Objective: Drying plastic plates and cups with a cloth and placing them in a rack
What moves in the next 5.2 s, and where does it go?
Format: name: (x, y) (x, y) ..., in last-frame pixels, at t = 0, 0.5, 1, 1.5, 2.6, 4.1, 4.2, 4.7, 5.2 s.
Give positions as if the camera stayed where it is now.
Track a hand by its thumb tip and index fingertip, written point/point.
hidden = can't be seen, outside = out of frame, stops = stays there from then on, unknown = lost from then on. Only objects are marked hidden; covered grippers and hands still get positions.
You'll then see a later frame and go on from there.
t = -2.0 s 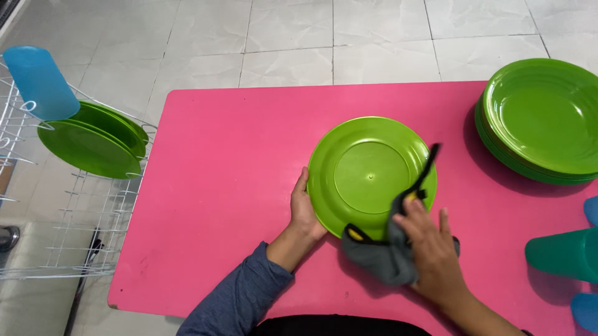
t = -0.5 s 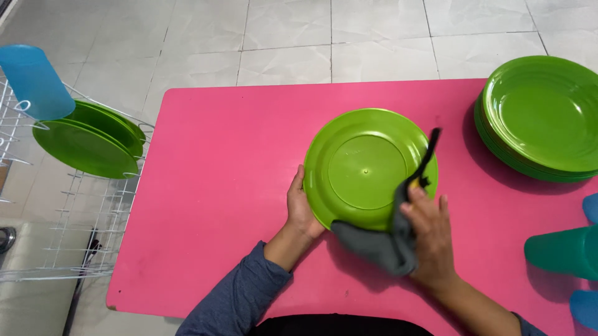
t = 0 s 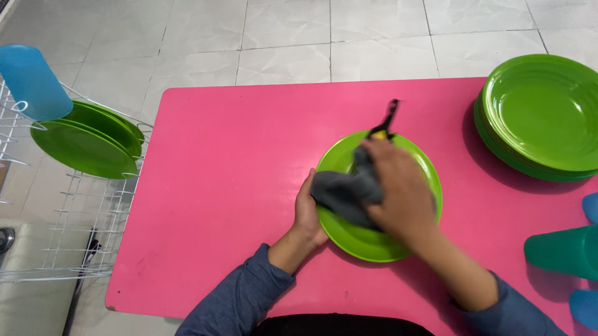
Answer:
green plastic plate: (378, 197) (372, 187) (367, 182) (372, 192) (375, 202) (384, 206) (379, 201) (364, 181) (361, 179)
grey and yellow cloth: (355, 187) (380, 219) (346, 222) (360, 197) (342, 173) (353, 188) (377, 184) (375, 239) (356, 235)
left hand: (314, 169)/(345, 170) (313, 168)/(339, 166) (307, 166)/(330, 163) (312, 170)/(341, 167) (310, 170)/(335, 164) (321, 173)/(351, 174) (318, 171)/(347, 170) (300, 169)/(324, 166) (295, 169)/(320, 164)
right hand: (363, 196)/(364, 143) (383, 216)/(394, 172) (351, 234)/(342, 192) (367, 203)/(371, 154) (340, 173)/(349, 125) (358, 203)/(349, 162) (382, 189)/(380, 148) (372, 251)/(377, 218) (371, 227)/(354, 211)

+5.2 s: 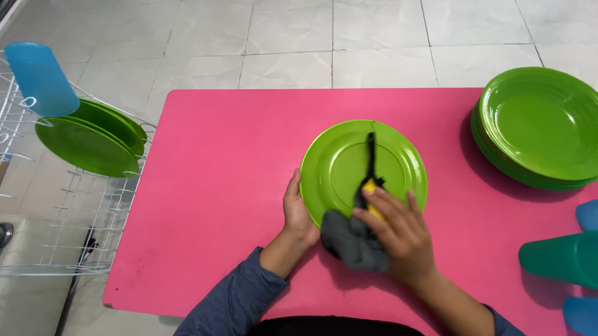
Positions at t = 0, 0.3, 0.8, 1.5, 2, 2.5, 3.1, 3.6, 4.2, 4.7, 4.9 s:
green plastic plate: (363, 181) (334, 188) (243, 198) (62, 202) (49, 165) (42, 159) (107, 140) stops
grey and yellow cloth: (359, 235) (386, 209) (377, 216) (378, 210) (376, 201) (370, 204) (370, 207) (370, 205) (413, 197) stops
translucent blue plastic cup: (582, 316) (582, 316) (582, 316) (582, 316) (582, 316) (582, 316) (582, 316) (582, 316) (582, 316) (512, 278) (481, 261)
left hand: (299, 170)/(324, 166) (273, 176)/(295, 170) (187, 210)/(203, 195) (58, 221)/(62, 208) (78, 155)/(93, 157) (92, 144)/(80, 147) (249, 148)/(244, 135) (319, 187)/(321, 179) (325, 187)/(328, 176) (324, 185)/(328, 175) (325, 180)/(329, 171)
right hand: (374, 228)/(357, 212) (397, 214)/(394, 182) (384, 221)/(378, 189) (387, 220)/(380, 183) (387, 212)/(382, 175) (381, 215)/(377, 178) (378, 215)/(372, 181) (368, 219)/(378, 177) outside unknown

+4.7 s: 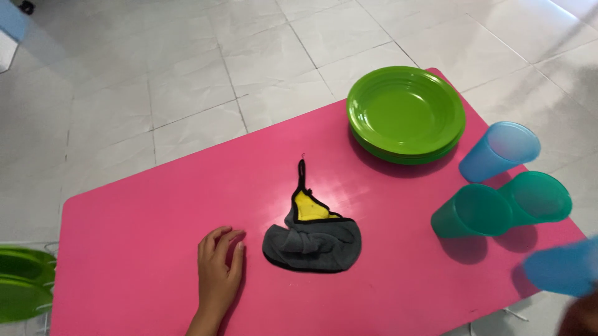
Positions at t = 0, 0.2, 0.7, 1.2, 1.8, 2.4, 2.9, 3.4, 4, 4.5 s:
grey and yellow cloth: (311, 237) (311, 237) (311, 237) (294, 240) (286, 249) (286, 280) (286, 280) (286, 278) stops
translucent blue plastic cup: (445, 259) (407, 260) (289, 263) (237, 237) (275, 245) (275, 240) (281, 236) (281, 236) (275, 240) (276, 235)
left hand: (239, 246)/(242, 232) (234, 243)/(238, 231) (301, 309)/(248, 247) (237, 240)/(216, 214) (256, 234)/(261, 216) (252, 230)/(265, 234) (256, 227)/(266, 220) (255, 229)/(267, 221) (257, 236)/(265, 222) (253, 230)/(269, 221)

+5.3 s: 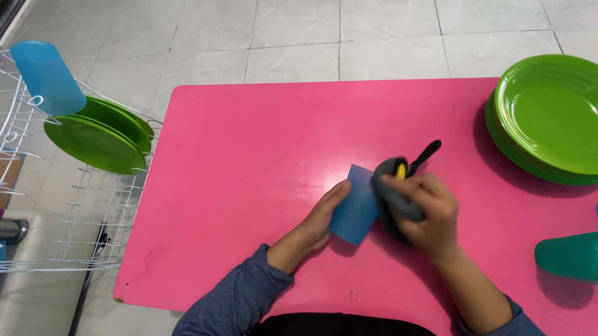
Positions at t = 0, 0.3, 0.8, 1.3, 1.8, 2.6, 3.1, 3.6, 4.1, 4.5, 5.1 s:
grey and yellow cloth: (396, 198) (362, 233) (361, 237) (359, 243) (359, 233) (391, 200) (372, 215) (365, 230) (357, 241) (366, 217) (362, 229)
translucent blue plastic cup: (358, 205) (352, 191) (353, 194) (349, 193) (349, 192) (350, 206) (351, 198) stops
left hand: (350, 181)/(363, 180) (342, 179)/(349, 177) (341, 177)/(351, 175) (335, 175)/(339, 179) (338, 173)/(342, 172) (353, 193)/(359, 183) (348, 186)/(352, 171) (348, 186)/(351, 174) (338, 174)/(343, 176) (342, 180)/(353, 174) (337, 170)/(340, 169)
right hand: (385, 200)/(388, 180) (367, 242)/(341, 231) (360, 241)/(336, 237) (352, 245)/(327, 241) (365, 262)/(339, 230) (385, 200)/(381, 182) (380, 249)/(356, 209) (371, 258)/(345, 222) (354, 247)/(330, 239) (372, 252)/(351, 214) (367, 258)/(341, 223)

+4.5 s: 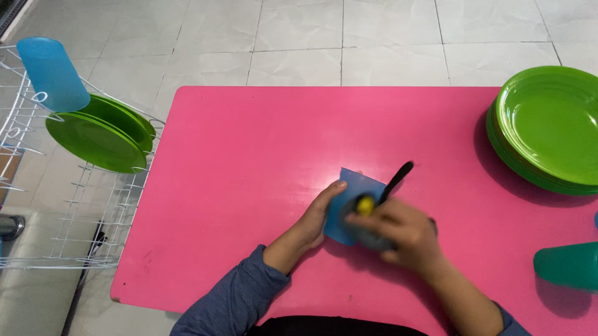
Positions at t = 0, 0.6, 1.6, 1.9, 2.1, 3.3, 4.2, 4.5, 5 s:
grey and yellow cloth: (370, 222) (366, 233) (396, 205) (371, 222) (399, 203) (384, 211) (380, 215) (390, 211) (386, 217)
translucent blue plastic cup: (353, 203) (352, 199) (357, 210) (356, 200) (356, 209) (353, 206) (345, 178) (352, 185) (350, 180)
left hand: (346, 184)/(357, 179) (341, 174)/(344, 173) (354, 188)/(364, 187) (346, 179)/(355, 186) (359, 191)/(367, 184) (350, 175)/(360, 172) (321, 160)/(350, 163) (329, 171)/(356, 174) (328, 170)/(349, 173)
right hand: (375, 257)/(355, 218) (370, 263)/(345, 227) (392, 201)/(389, 185) (377, 239)/(357, 218) (393, 198)/(391, 183) (377, 226)/(374, 205) (380, 226)/(366, 209) (381, 226)/(381, 201) (382, 223)/(364, 211)

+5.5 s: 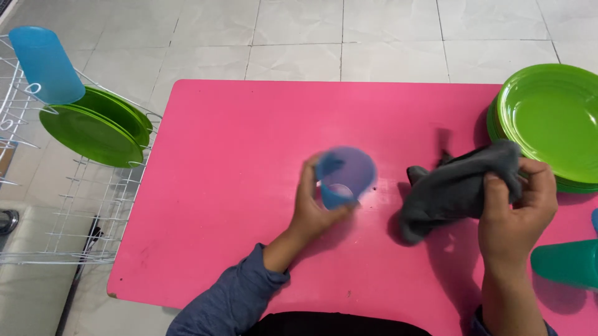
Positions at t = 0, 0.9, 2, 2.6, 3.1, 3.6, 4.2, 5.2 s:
grey and yellow cloth: (456, 189) (392, 235) (359, 233) (357, 232) (390, 185) (389, 185) (387, 187) (375, 213)
translucent blue plastic cup: (344, 177) (358, 204) (364, 205) (365, 200) (366, 192) (363, 199) (366, 200) (373, 189)
left hand: (355, 204)/(329, 155) (369, 228)/(367, 183) (344, 179)/(352, 177) (340, 183)/(350, 170) (333, 161)/(352, 164) (338, 163)/(360, 177) (343, 165)/(365, 175) (337, 162)/(353, 146)
right hand: (497, 176)/(507, 168) (370, 252)/(366, 213) (356, 235)/(353, 226) (359, 239)/(355, 217) (363, 237)/(362, 208) (370, 227)/(368, 196) (385, 219)/(372, 210) (379, 217)/(387, 216)

